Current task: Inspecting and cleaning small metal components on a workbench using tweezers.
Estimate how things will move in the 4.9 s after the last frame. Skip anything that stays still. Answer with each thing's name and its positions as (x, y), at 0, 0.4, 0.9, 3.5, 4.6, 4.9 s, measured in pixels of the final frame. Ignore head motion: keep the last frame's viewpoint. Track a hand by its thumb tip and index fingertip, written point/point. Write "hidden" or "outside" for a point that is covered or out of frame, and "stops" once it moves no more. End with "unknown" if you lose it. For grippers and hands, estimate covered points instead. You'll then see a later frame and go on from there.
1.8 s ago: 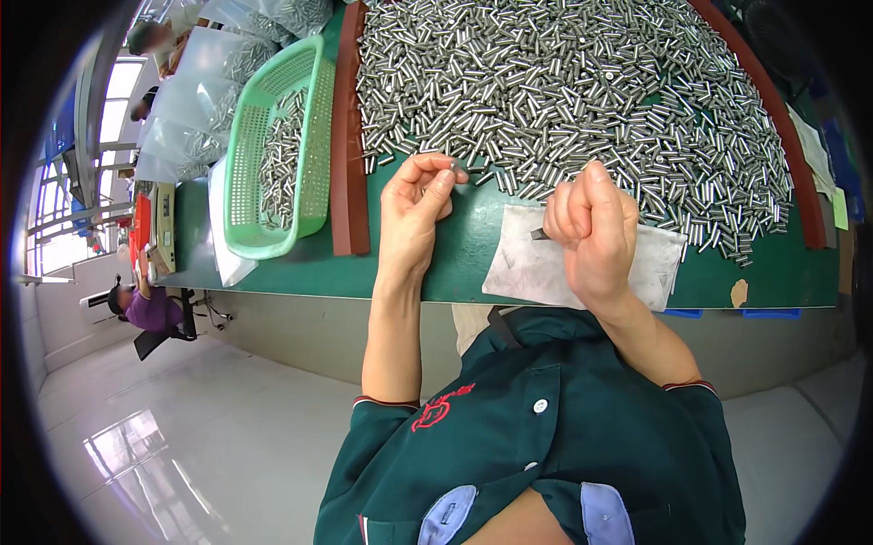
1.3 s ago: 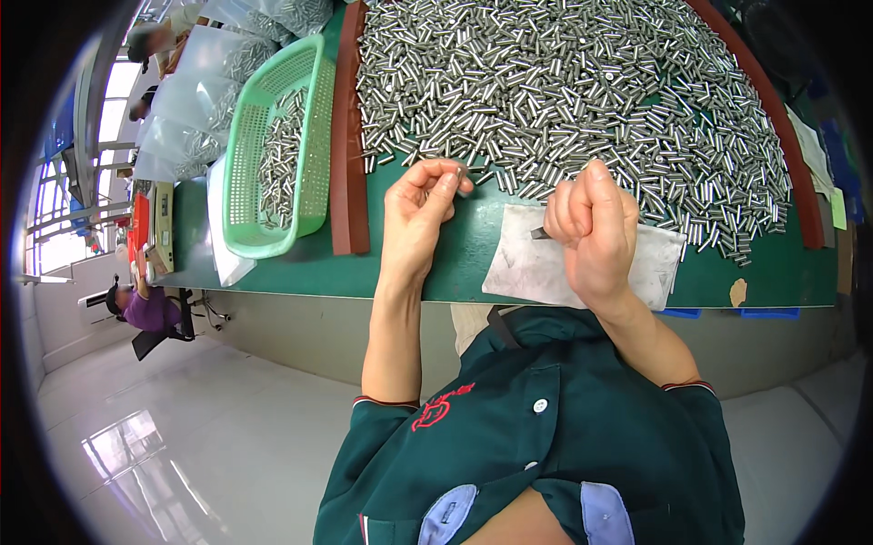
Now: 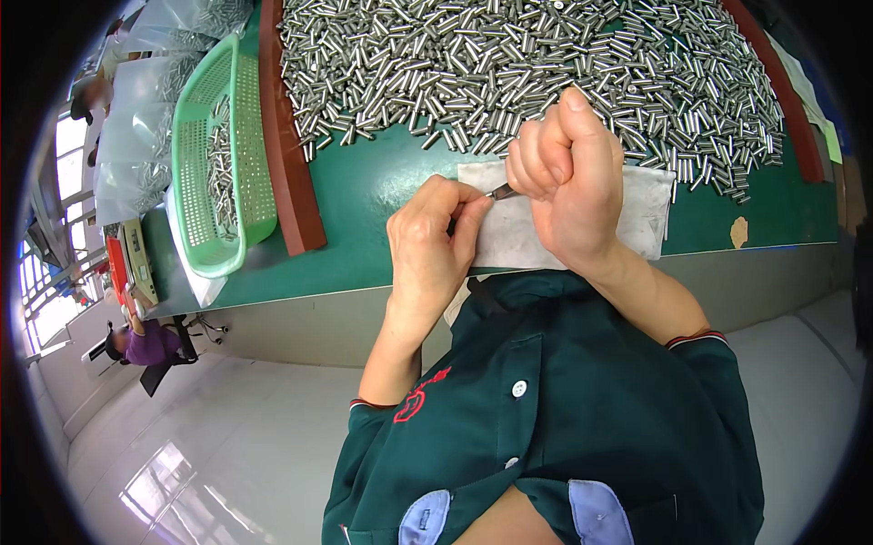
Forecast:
small metal pin: hidden hidden hidden (464, 183) (491, 198) (492, 198)

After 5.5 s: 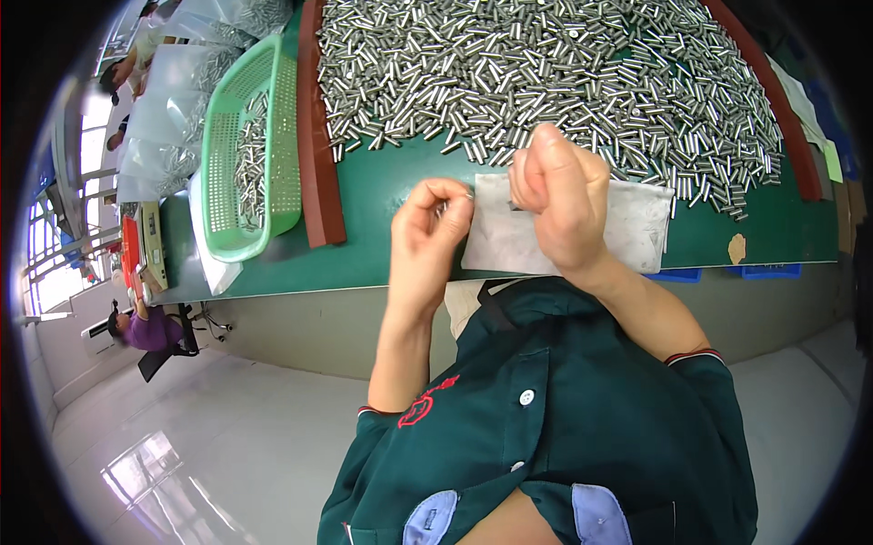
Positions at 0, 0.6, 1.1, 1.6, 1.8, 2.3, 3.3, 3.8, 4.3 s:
small metal pin: hidden hidden (433, 158) (442, 155) (443, 158) (498, 214) (500, 214) (501, 213) (458, 185)
left hand: (462, 199)/(462, 200) (437, 158)/(433, 159) (415, 157)/(419, 155) (437, 160)/(438, 147) (437, 159)/(445, 149) (507, 223)/(487, 205) (495, 221)/(482, 222) (497, 218)/(483, 223) (447, 180)/(466, 171)
right hand: (543, 131)/(547, 196) (555, 128)/(555, 196) (566, 125)/(563, 192) (563, 128)/(564, 193) (563, 130)/(567, 195) (567, 118)/(564, 186) (577, 114)/(573, 181) (529, 144)/(538, 209) (549, 135)/(551, 201)

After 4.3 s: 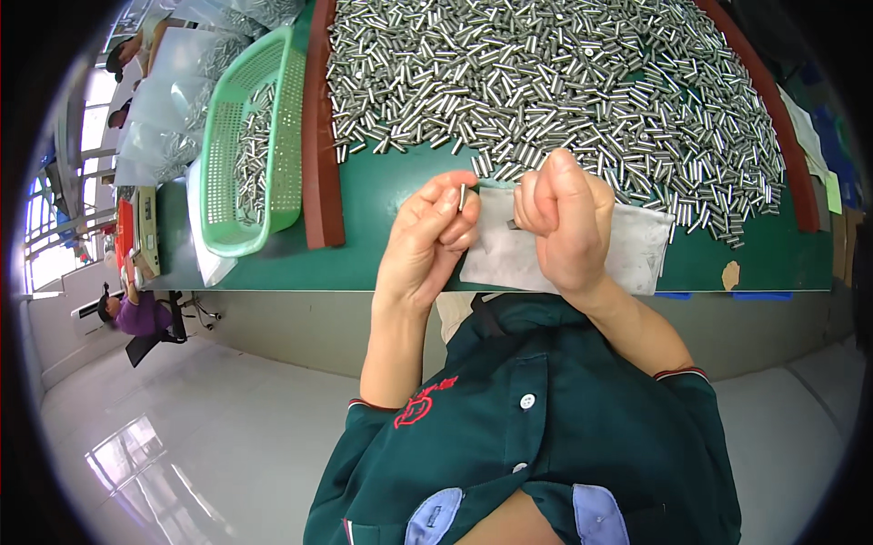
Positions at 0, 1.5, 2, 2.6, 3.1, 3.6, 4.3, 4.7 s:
small metal pin: hidden (446, 166) (496, 218) hidden hidden hidden hidden hidden
small metal pin: hidden hidden hidden (476, 170) (455, 177) (459, 177) (497, 220) (499, 219)
left hand: (451, 191)/(471, 183) (436, 168)/(449, 160) (491, 222)/(486, 218) (469, 177)/(468, 169) (448, 177)/(459, 174) (454, 181)/(469, 169) (492, 224)/(484, 221) (492, 223)/(482, 223)

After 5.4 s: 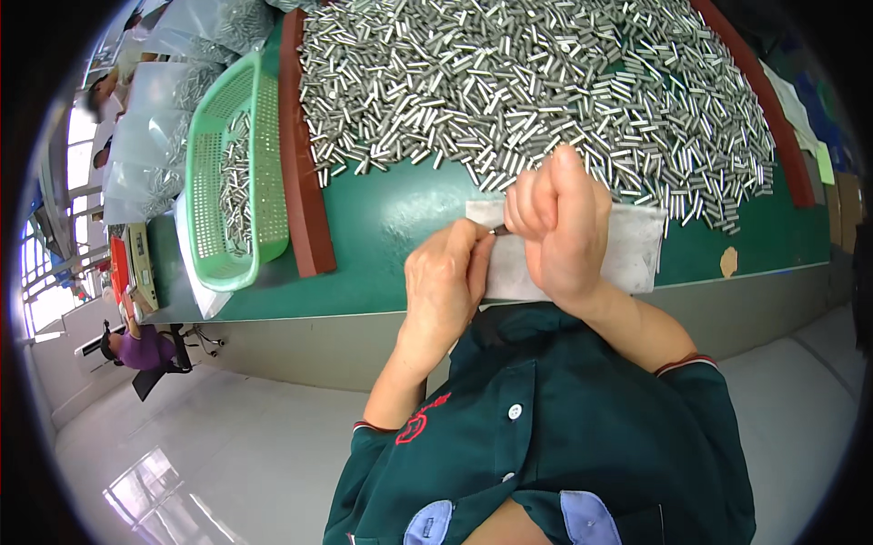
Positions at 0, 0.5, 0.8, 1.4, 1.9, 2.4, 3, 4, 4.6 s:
small metal pin: (491, 232) (453, 223) hidden hidden hidden hidden hidden hidden hidden
left hand: (483, 242)/(474, 243) (445, 225)/(455, 220) (282, 224)/(301, 221) (321, 239)/(280, 230) (435, 198)/(426, 181) (531, 96)/(521, 56) (461, 107)/(439, 69) (567, 37)/(542, 4) (419, 187)/(401, 155)
right hand: (566, 150)/(551, 218) (540, 169)/(539, 230) (548, 162)/(542, 228) (545, 169)/(548, 232) (561, 230)/(573, 274) (591, 209)/(595, 264) (587, 217)/(594, 267) (600, 197)/(598, 254) (603, 198)/(600, 256)

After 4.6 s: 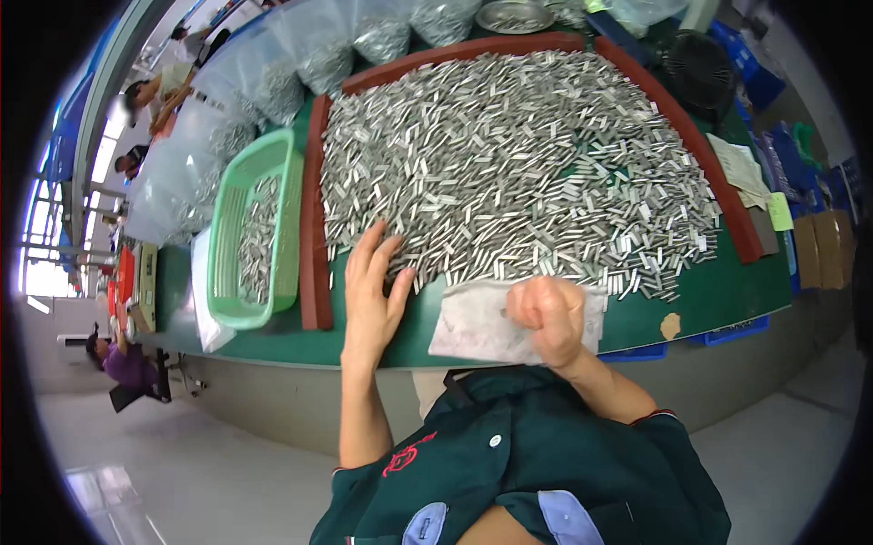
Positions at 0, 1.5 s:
left hand: (405, 269)/(393, 242) (463, 326)/(474, 308)
right hand: (537, 280)/(537, 325) (554, 260)/(547, 311)

